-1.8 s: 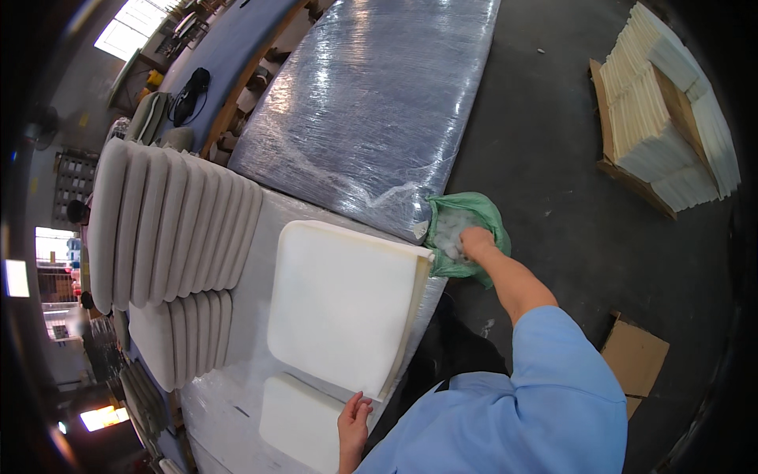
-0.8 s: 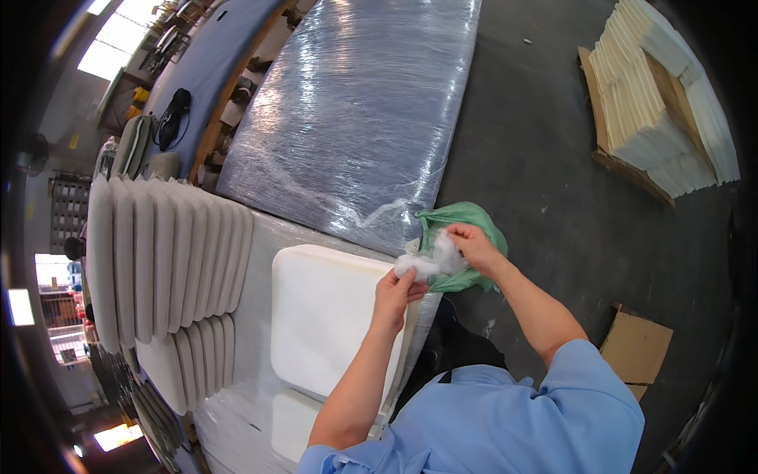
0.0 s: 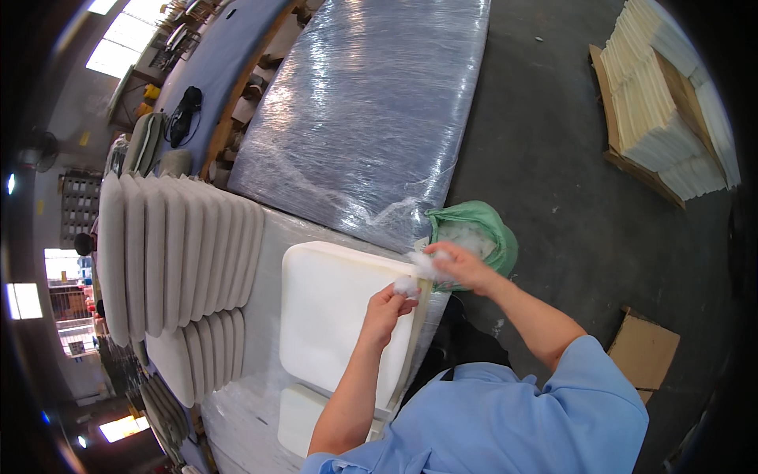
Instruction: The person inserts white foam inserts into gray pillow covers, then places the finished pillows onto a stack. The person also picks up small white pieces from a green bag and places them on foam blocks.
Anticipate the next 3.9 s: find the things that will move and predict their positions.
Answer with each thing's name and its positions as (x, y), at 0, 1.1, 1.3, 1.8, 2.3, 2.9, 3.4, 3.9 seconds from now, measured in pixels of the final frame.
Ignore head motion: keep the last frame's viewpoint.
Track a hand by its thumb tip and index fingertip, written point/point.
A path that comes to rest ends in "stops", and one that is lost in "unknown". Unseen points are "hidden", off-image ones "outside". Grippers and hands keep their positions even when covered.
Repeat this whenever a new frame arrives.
left hand: (405, 291)/(412, 284) (390, 327)/(352, 301) (391, 327)/(352, 300) unknown
right hand: (433, 261)/(425, 259) (463, 245)/(459, 237) (465, 244)/(461, 236) (465, 248)/(458, 246) (467, 250)/(465, 246) (474, 223)/(469, 226) (467, 240)/(468, 233) (474, 245)/(465, 243)

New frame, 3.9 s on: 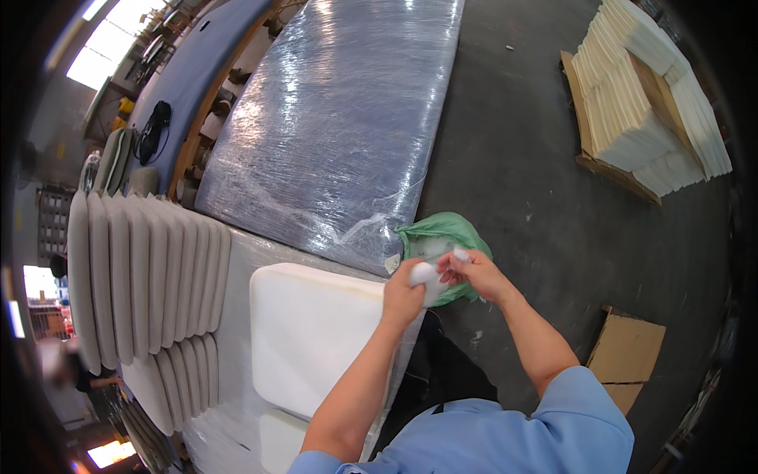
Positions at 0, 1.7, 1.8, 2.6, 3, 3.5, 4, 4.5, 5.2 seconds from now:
white fiber stuffing piece: (429, 277) (353, 293) (355, 295) (367, 317) (359, 341) (372, 367) (357, 362) (352, 362) (381, 380)
left hand: (425, 283)/(421, 254) (334, 296)/(342, 270) (337, 297)/(344, 270) (355, 325)/(357, 314) (354, 353)/(355, 336) (371, 365)/(379, 367) (334, 350)/(339, 340) (343, 381)/(317, 348) (382, 373)/(383, 374)
right hand: (449, 261)/(440, 260) (438, 246)/(443, 232) (437, 249)/(441, 232) (383, 292)/(380, 307) (373, 322)/(372, 323) (373, 337)/(371, 331) (372, 373)/(370, 343) (370, 345)/(374, 353) (373, 363)/(375, 358)

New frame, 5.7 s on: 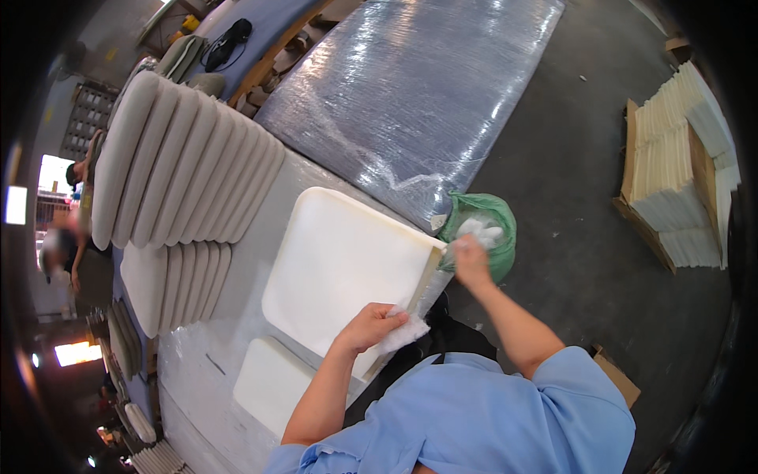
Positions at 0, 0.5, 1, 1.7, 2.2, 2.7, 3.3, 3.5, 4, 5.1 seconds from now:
white fiber stuffing piece: (405, 329) (383, 318) (368, 309) (320, 377) (255, 355) (270, 342) (264, 340) (268, 338) (271, 334) hidden
left hand: (403, 316)/(410, 321) (368, 302)/(384, 307) (339, 317)/(361, 313) (311, 377)/(314, 374) (235, 358)/(232, 352) (269, 351)/(259, 340) (279, 351)/(263, 339) (280, 350)/(265, 337) (278, 351)/(262, 339) (275, 368)/(255, 356)
right hand: (456, 241)/(458, 241) (467, 238)/(464, 205) (376, 297)/(370, 302) (327, 376)/(333, 374) (267, 347)/(271, 348) (276, 346)/(283, 345) (257, 335)/(261, 330) (258, 334)/(266, 331) (268, 321)/(278, 320) (304, 381)/(297, 369)

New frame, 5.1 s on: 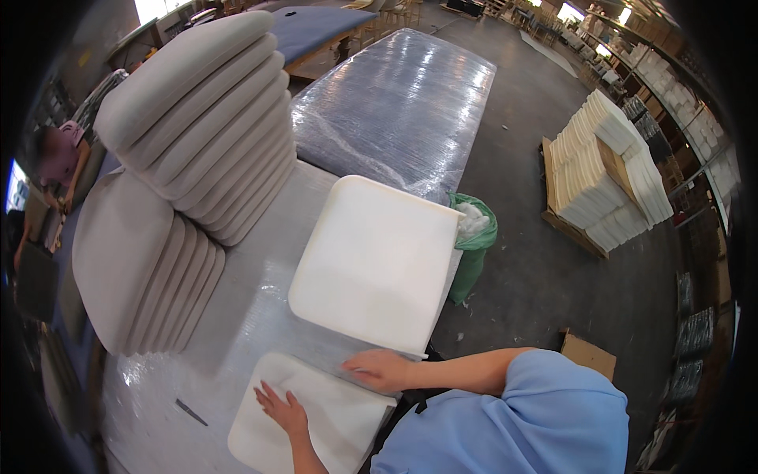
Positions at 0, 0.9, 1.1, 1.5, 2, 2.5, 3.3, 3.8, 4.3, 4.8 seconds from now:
white fiber batting piece: hidden hidden hidden hidden hidden (462, 218) (468, 205) (434, 195) (456, 197) (452, 199)
left hand: (288, 393)/(260, 381) (411, 407)/(385, 416) (427, 400)/(406, 411) (416, 380)/(398, 384) (421, 390)/(408, 394) (416, 381)/(404, 384) (462, 203)/(455, 197) (435, 188)/(437, 193) (455, 186)/(461, 191) (449, 188)/(452, 191)
right hand: (355, 376)/(343, 365) (461, 235)/(456, 236) (458, 235)/(458, 235) (460, 243)/(459, 241) (460, 238)/(457, 237) (468, 213)/(465, 216) (476, 201)/(462, 194) (479, 199)/(468, 205) (483, 201)/(474, 203) (476, 202)/(472, 195)

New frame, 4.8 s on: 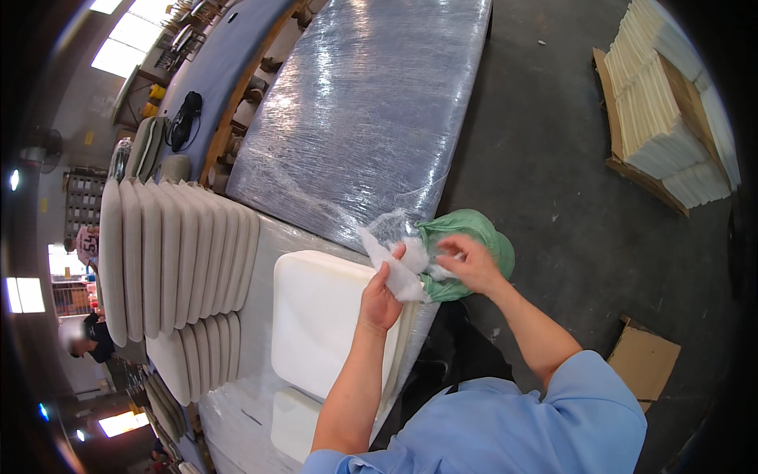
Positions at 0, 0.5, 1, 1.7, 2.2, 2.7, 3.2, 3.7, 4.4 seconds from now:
white fiber batting piece: (396, 270) (397, 269) (420, 282) (414, 299) (380, 317) (348, 395) (338, 465) (326, 461) (294, 451)
left hand: (384, 262)/(404, 248) (389, 266)/(403, 252) (416, 279)/(426, 281) (398, 279)/(408, 279) (363, 303)/(376, 289) (363, 404)/(367, 395) (330, 468)/(341, 463) (317, 458)/(326, 454) (296, 455)/(303, 457)
right hand: (441, 260)/(440, 243) (419, 300)/(415, 292) (409, 269)/(412, 268) (431, 269)/(428, 268) (397, 299)/(398, 283) (335, 381)/(340, 381) (322, 458)/(325, 455) (309, 460)/(315, 457) (282, 444)/(287, 443)

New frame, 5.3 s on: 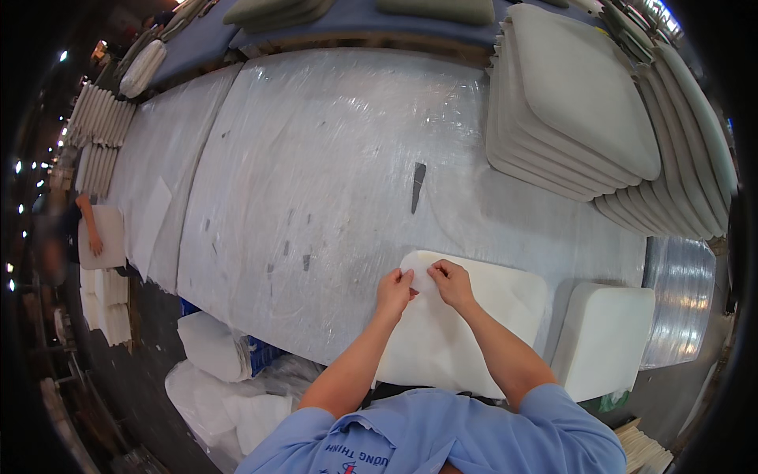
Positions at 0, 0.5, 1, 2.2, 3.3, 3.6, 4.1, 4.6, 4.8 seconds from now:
white fiber batting piece: (420, 276) (415, 272) (417, 266) (419, 265) (427, 261) (427, 263) (412, 267) (408, 271) (405, 273)
left hand: (412, 269)/(414, 278) (413, 286)/(408, 283) (417, 287)/(415, 260) (421, 283)/(418, 259) (438, 281)/(432, 253) (441, 282)/(436, 254) (394, 279)/(390, 263) (400, 264)/(405, 264) (395, 268)/(399, 270)
right hand: (431, 269)/(432, 269) (422, 261)/(422, 261) (429, 260)/(426, 253) (431, 291)/(425, 278) (436, 254)/(438, 252) (459, 237)/(462, 239) (435, 248)/(428, 241) (412, 266)/(404, 265) (410, 267)/(401, 267)

